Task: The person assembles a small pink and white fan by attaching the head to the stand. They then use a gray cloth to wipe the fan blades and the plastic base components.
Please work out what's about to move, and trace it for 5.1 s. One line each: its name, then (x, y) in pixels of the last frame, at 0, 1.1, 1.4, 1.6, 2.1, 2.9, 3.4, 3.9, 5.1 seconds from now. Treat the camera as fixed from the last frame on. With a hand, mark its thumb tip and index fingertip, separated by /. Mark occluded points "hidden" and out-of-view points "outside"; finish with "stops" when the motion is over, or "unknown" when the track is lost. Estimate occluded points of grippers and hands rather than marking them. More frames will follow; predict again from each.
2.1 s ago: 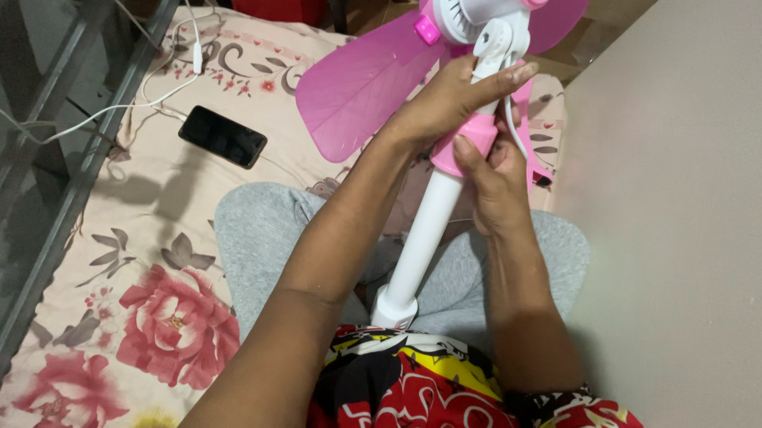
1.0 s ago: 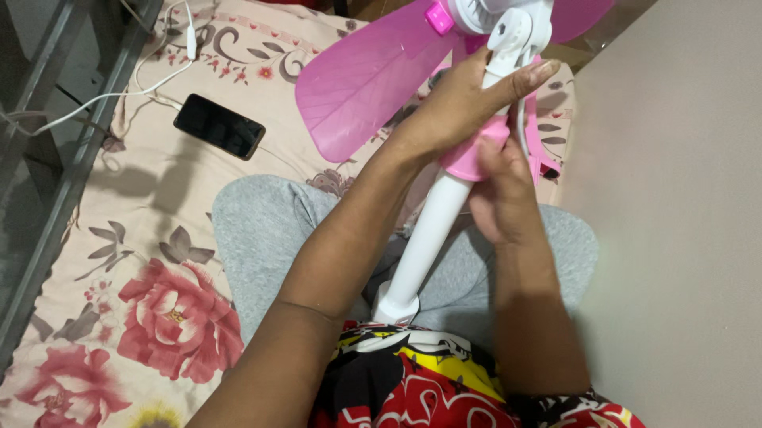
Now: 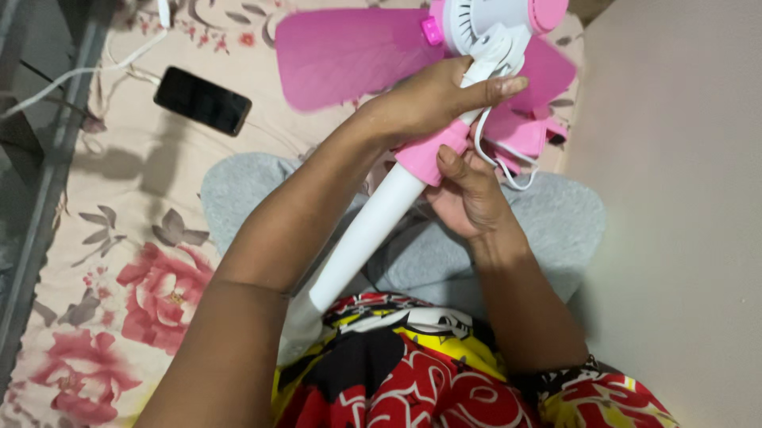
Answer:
pink and white fan with pole: (433, 152) (424, 165) (410, 155) (412, 157) (412, 152) (405, 108) (405, 118) (400, 133) (403, 134)
left hand: (525, 84)/(517, 81) (481, 122)/(467, 113) (454, 85)/(455, 101) (455, 86)/(460, 107) (460, 68)/(466, 99) (439, 24)/(446, 47) (454, 52)/(451, 72) (452, 77)/(448, 92) (410, 138)/(408, 117)
right hand: (446, 150)/(434, 109) (419, 160)/(421, 135) (425, 158)/(410, 142) (410, 155)/(408, 133) (413, 141)/(403, 128) (409, 105)/(392, 97) (409, 117)/(401, 103) (398, 138)/(402, 111) (443, 93)/(413, 110)

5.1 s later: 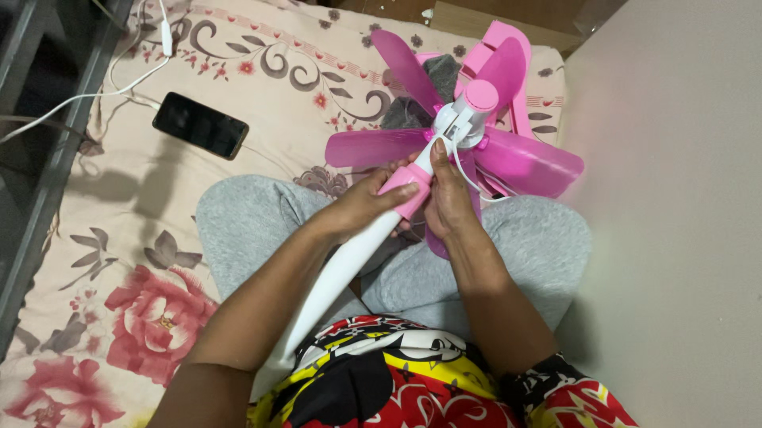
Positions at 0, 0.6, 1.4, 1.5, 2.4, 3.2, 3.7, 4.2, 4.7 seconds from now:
pink and white fan with pole: (406, 190) (400, 171) (331, 88) (327, 80) (312, 61) (305, 54) stops
curved pink plastic fan leg: hidden hidden (469, 131) (468, 129) (457, 138) (482, 179) (398, 145) (403, 171) (409, 196)
gray cloth: (419, 95) (419, 95) (419, 95) (419, 95) (419, 95) (419, 95) (424, 109) (370, 124) (389, 136)
left hand: (412, 189)/(410, 166) (392, 177)/(401, 178) (330, 119)/(316, 104) (328, 104)/(322, 99) (323, 90)/(290, 53) (464, 170)/(461, 146) (431, 129)/(422, 125) (401, 147)/(416, 146) (427, 157)/(408, 140)
right hand: (444, 147)/(414, 159) (412, 125)/(408, 131) (484, 136)/(499, 124) (474, 148)/(491, 131) (449, 163)/(472, 150) (488, 112)/(483, 129) (423, 156)/(431, 132) (390, 156)/(391, 108) (418, 129)/(408, 115)

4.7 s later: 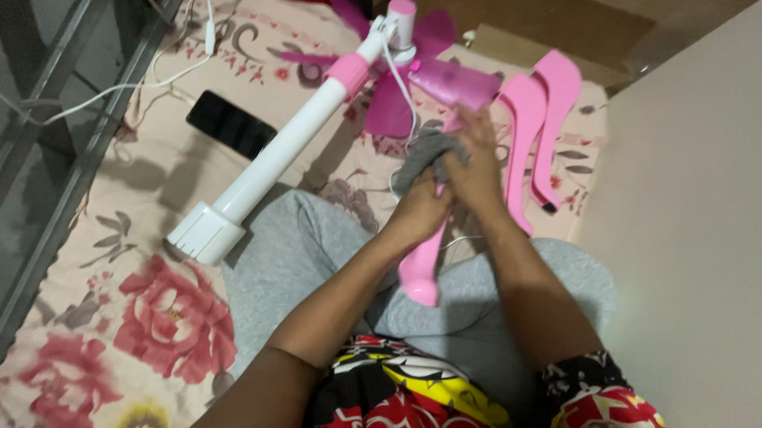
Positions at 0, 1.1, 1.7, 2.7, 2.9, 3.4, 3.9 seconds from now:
curved pink plastic fan leg: (433, 214) (449, 199) (444, 195) (445, 200) (424, 186) (413, 182) (426, 183)
curved pink plastic fan leg: (550, 128) (550, 128) (550, 128) (550, 128) (550, 128) (547, 131) (532, 142)
gray cloth: (426, 157) (492, 132) (503, 129) (479, 115) (513, 144) (510, 143) (510, 151)
left hand: (458, 179)/(439, 159) (458, 217)/(454, 168) (437, 208)/(433, 193) (439, 220)/(430, 198) (419, 200)/(410, 180) (419, 190)/(409, 157) (477, 178)/(478, 167)
right hand: (451, 149)/(443, 135) (497, 102)/(471, 113) (458, 133)/(469, 131) (505, 141)/(504, 120) (519, 141)/(544, 140) (489, 165)/(535, 141) (504, 166)/(530, 159)

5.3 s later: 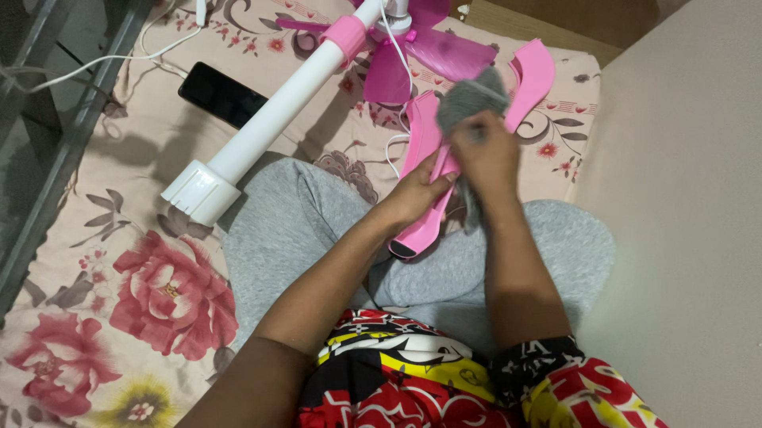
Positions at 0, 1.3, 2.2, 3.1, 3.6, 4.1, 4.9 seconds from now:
curved pink plastic fan leg: (442, 178) (457, 175) (473, 172) (468, 179) (476, 173) (477, 173) (447, 144)
gray cloth: (472, 109) (468, 118) (541, 125) (508, 107) (526, 120) (516, 136) (452, 152)
left hand: (454, 177)/(450, 149) (452, 194)/(439, 150) (456, 200)/(454, 166) (480, 196)/(469, 200) (453, 184)/(462, 194) (471, 192)/(460, 173) (449, 159)/(421, 134)
right hand: (460, 129)/(468, 125) (457, 137)/(467, 115) (580, 109)/(570, 94) (519, 105)/(534, 87) (527, 125)/(514, 113) (523, 138)/(527, 124) (464, 160)/(451, 150)

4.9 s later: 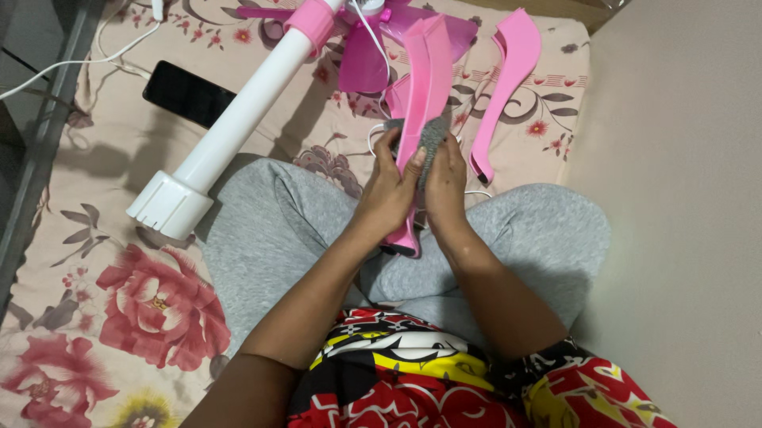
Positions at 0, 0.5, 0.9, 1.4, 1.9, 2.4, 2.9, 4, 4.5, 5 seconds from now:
curved pink plastic fan leg: (412, 137) (435, 141) (432, 128) (436, 150) (442, 142) (444, 139) (432, 137) (439, 126) (392, 113) (423, 124)
curved pink plastic fan leg: (498, 99) (498, 99) (498, 99) (498, 99) (498, 99) (498, 99) (498, 99) (498, 99) (508, 91) (530, 86)
gray cloth: (429, 138) (461, 124) (461, 136) (472, 97) (476, 118) (447, 135) (427, 143) (436, 138) (442, 159) (442, 159)
left hand: (423, 147)/(394, 122) (428, 154)/(428, 152) (416, 170)/(415, 154) (416, 186)/(420, 167) (424, 169)/(423, 148) (423, 174)/(426, 163) (421, 166)/(433, 168) (423, 163)/(427, 155) (372, 140)/(379, 134) (399, 141)/(393, 102)
right hand: (442, 145)/(428, 135) (458, 115)/(443, 114) (492, 103)/(463, 109) (456, 108)/(494, 94) (467, 114)/(491, 115) (440, 141)/(466, 109) (437, 127)/(429, 128) (441, 120)/(439, 120) (458, 113)/(508, 89) (490, 111)/(545, 96)

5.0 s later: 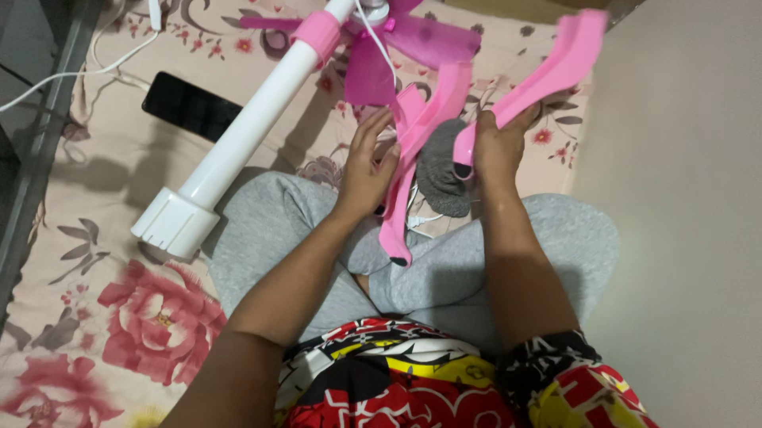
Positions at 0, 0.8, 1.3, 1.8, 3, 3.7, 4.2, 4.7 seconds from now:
curved pink plastic fan leg: (524, 95) (418, 155) (415, 170) (401, 178) (408, 175) (473, 168) (464, 167) (437, 154)
gray cloth: (443, 169) (436, 171) (404, 142) (415, 126) (510, 110) (504, 118) (493, 125) (423, 150)
left hand: (397, 151)/(389, 114) (399, 160)/(407, 145) (404, 163)/(408, 187) (397, 162)/(398, 201) (425, 186)/(419, 148) (416, 187)/(422, 190) (422, 186)/(429, 182) (402, 167)/(421, 172)
right hand: (484, 120)/(536, 105) (446, 166)/(449, 142) (410, 160)/(421, 134) (419, 146)/(436, 117) (482, 97)/(517, 84) (521, 108)/(503, 92) (478, 109)/(497, 102) (414, 162)/(456, 135)

